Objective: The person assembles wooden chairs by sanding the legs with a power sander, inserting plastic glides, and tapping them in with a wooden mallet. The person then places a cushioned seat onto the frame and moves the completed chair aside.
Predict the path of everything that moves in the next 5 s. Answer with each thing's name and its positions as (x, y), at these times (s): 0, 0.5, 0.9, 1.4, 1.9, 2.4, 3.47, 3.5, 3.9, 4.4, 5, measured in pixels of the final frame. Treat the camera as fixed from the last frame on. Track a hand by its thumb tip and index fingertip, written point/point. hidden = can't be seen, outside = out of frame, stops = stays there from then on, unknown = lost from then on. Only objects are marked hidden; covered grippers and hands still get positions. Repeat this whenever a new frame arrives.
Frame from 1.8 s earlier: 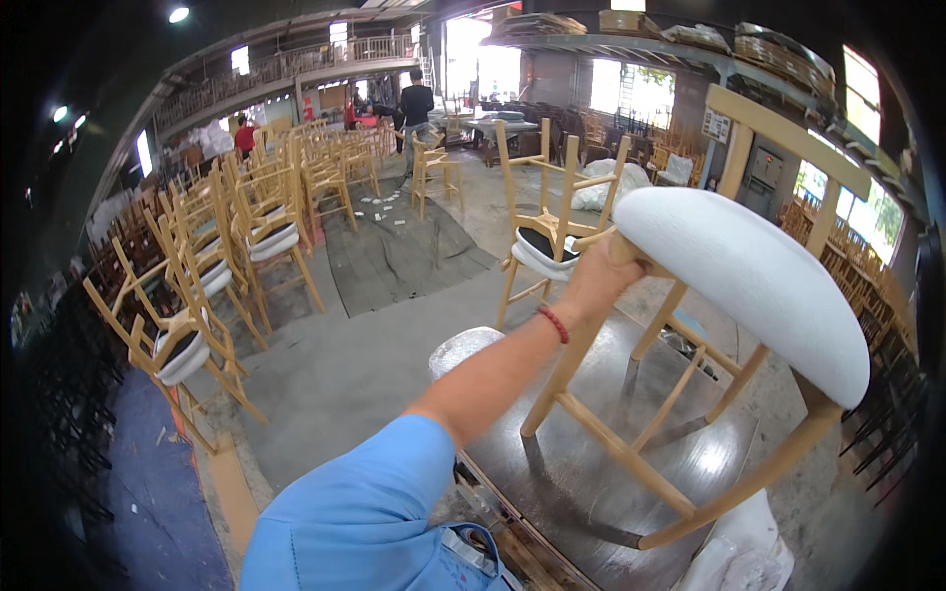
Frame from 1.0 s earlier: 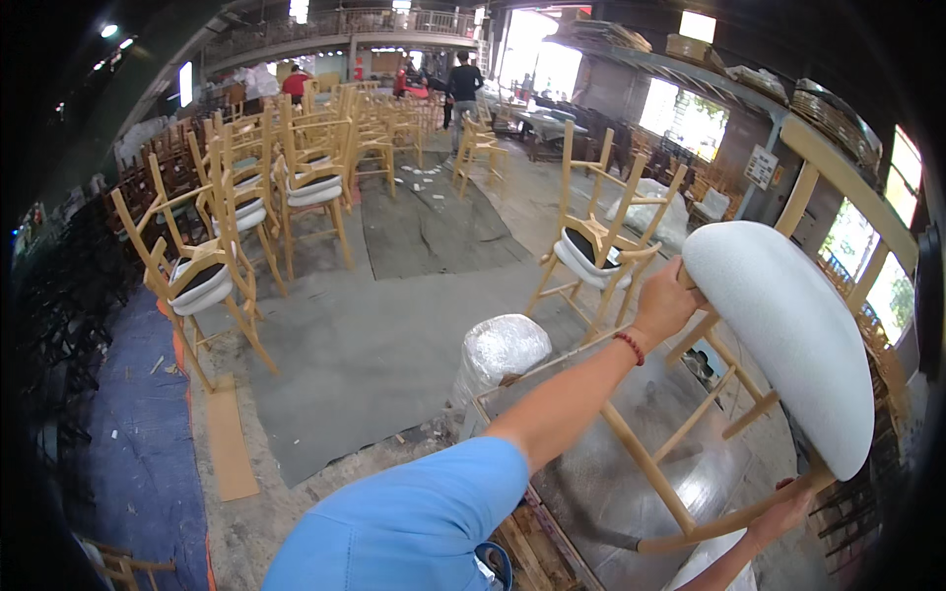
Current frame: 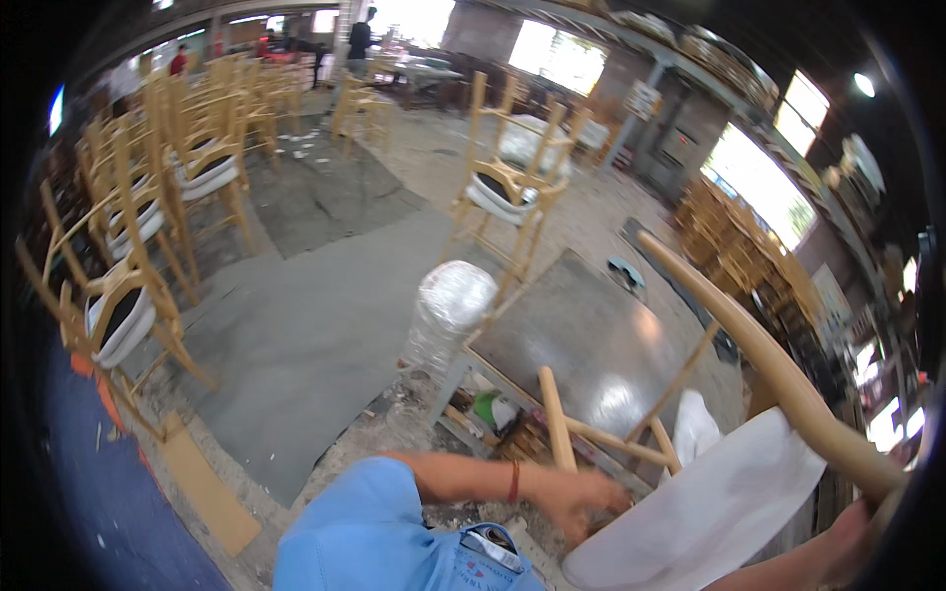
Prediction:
wooden chair with white seat: (709, 480) (689, 564) outside outside (751, 576) (746, 573) (739, 569) (739, 569) (739, 569) (739, 569) (746, 563)
power sander with yellow disc: hidden (707, 470) (707, 470) (707, 470) (707, 470) (707, 470) (710, 530) (709, 536) outside hidden (822, 562)
left hand: (595, 536)/(645, 496) (715, 308)/(734, 335) unknown

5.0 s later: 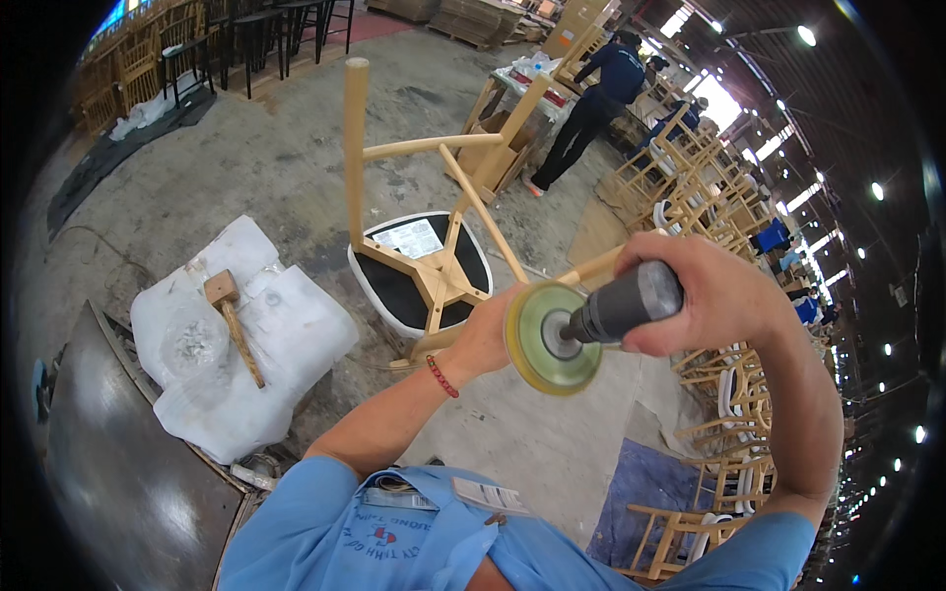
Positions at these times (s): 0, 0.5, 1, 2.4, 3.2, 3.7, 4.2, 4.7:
wooden chair with white seat: (439, 263) (441, 265) (443, 266) (487, 250) (485, 237) (452, 217) (458, 203) (464, 197)
power sander with yellow disc: (613, 310) (623, 307) (635, 253) (700, 212) (686, 151) (558, 58) stops
left hand: (554, 338)/(547, 297) (550, 335)/(540, 300) (547, 340)/(533, 301) (632, 266)/(619, 246) (541, 155)/(515, 139) (539, 108)/(529, 100) stops
right hand: (640, 341)/(631, 274) (651, 323)/(648, 268) (648, 280)/(649, 229) (712, 217)/(707, 203) (695, 149)/(689, 137) (569, 54)/(567, 44) stops

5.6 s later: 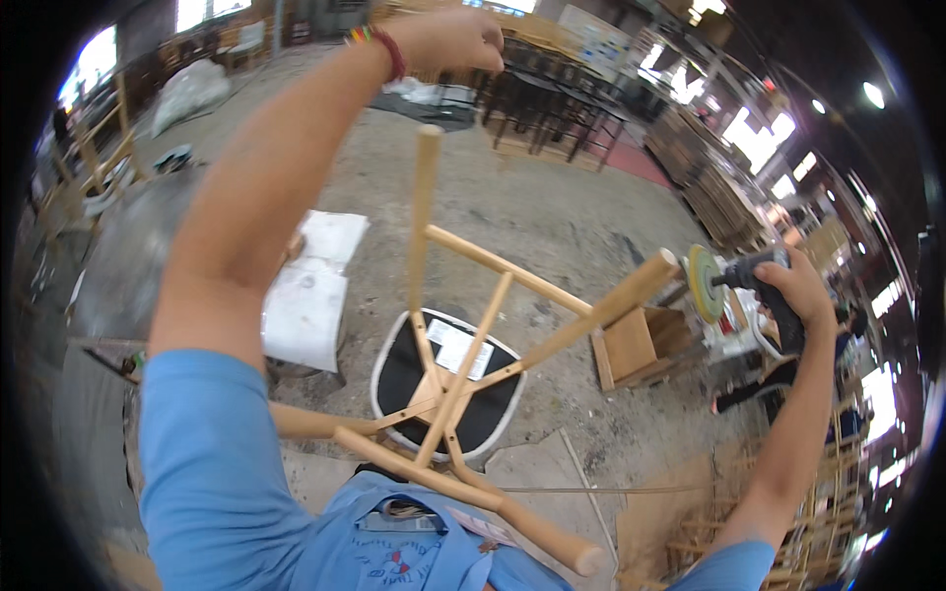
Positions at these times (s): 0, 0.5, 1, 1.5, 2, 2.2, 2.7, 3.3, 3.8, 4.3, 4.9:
wooden chair with white seat: (451, 384) (412, 354) (432, 367) (436, 371) (444, 378) (444, 380) (452, 386) stops
power sander with yellow disc: (751, 275) (461, 64) (478, 96) (455, 81) (450, 87) (462, 96) hidden outside (282, 489) (298, 292) (288, 281)
left hand: (500, 76)/(498, 62) (423, 191)/(419, 165) (454, 194)/(450, 179) (451, 193)/(449, 175) (453, 194)/(451, 177) (455, 197)/(453, 178) (347, 293)/(354, 283) (272, 443)/(277, 435) (233, 396)/(236, 396) (186, 362)/(185, 370) (210, 377)/(212, 389)
right hand: (761, 269)/(764, 257) (482, 59)/(504, 61) (483, 95)/(507, 97) (461, 77)/(490, 77) (466, 83)/(491, 88) (480, 95)/(508, 94) unknown

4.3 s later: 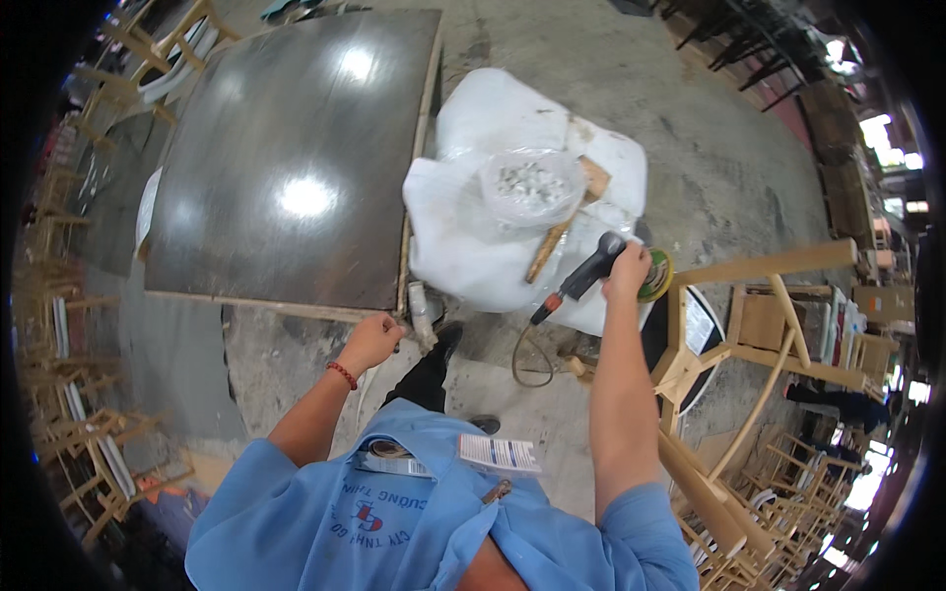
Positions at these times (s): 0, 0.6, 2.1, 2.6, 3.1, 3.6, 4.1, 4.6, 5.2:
whitish squeeze tube: (420, 310) (420, 312) (744, 557) (770, 545) (789, 565) (782, 559) (790, 564) (868, 438) (882, 364)
left hand: (407, 330)/(396, 332) (438, 339)/(434, 348) (705, 527)/(724, 503) (700, 526)/(722, 501) (713, 522)/(729, 507) (706, 519)/(723, 506) (695, 529)/(718, 508) (728, 533)/(706, 516) (731, 524)/(695, 525)
right hand: (632, 234)/(633, 239) (576, 279)/(598, 265) (740, 551)/(762, 543) (742, 543)/(766, 531) (787, 556)/(782, 553) (783, 549)/(780, 548) (794, 550)/(790, 551) (870, 439)/(869, 438) (877, 363)/(877, 367)

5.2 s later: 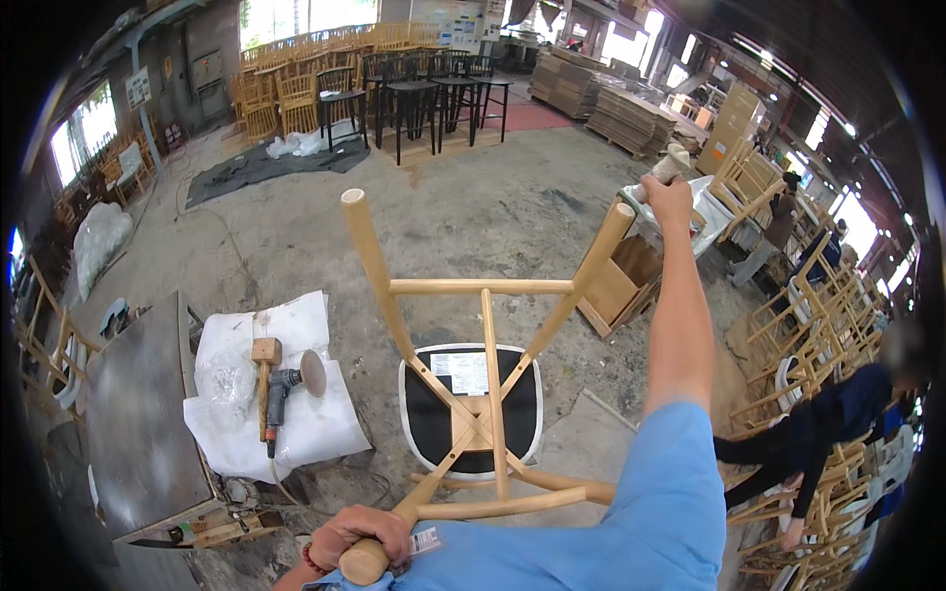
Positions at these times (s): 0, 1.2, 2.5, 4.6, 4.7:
whitish squeeze tube: (662, 171) (638, 158) (357, 147) hidden hidden
left hand: (324, 532)/(395, 559) (395, 560)/(403, 554) (363, 534)/(421, 546) (245, 379)/(244, 370) (249, 380)/(246, 371)
right hand: (642, 182)/(658, 183) (608, 163)/(622, 162) (362, 159)/(377, 140) (266, 404)/(278, 387) (270, 401)/(280, 389)

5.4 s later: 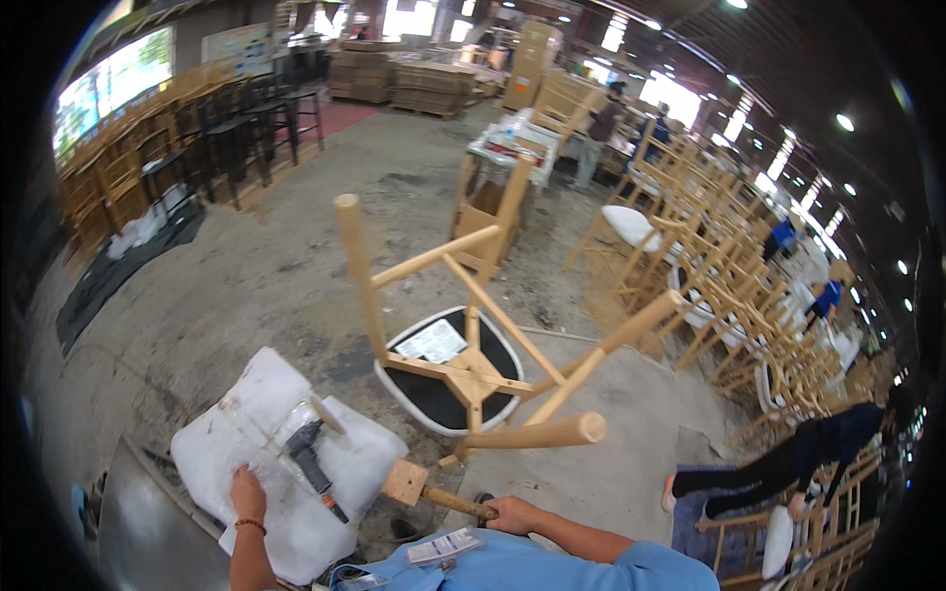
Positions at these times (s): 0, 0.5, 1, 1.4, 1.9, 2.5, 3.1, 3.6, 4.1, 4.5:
wooden mallet: (429, 492) (534, 498) (635, 475) (640, 406) (644, 397) (724, 331) (722, 329) (736, 290) (731, 293) (809, 229)
small white plastic glide: hidden hidden hidden (581, 462) (597, 434) (645, 282) (648, 287) stops
left hand: (251, 469)/(246, 460) (235, 455)/(228, 446) (379, 507)/(371, 502) (600, 443)/(597, 442) (614, 419)/(616, 424) (663, 290)/(651, 282) (663, 288)/(657, 288) (664, 291)/(656, 288) (664, 294)/(652, 288) (650, 323)/(631, 311)
right hand: (486, 525)/(484, 518) (568, 529)/(563, 522) (629, 509)/(626, 502) (613, 450)/(607, 439) (628, 424)/(628, 412) (699, 377)/(690, 365) (705, 379)/(693, 367) (737, 334)/(728, 314) (746, 323)/(737, 301) (794, 297)/(791, 284)

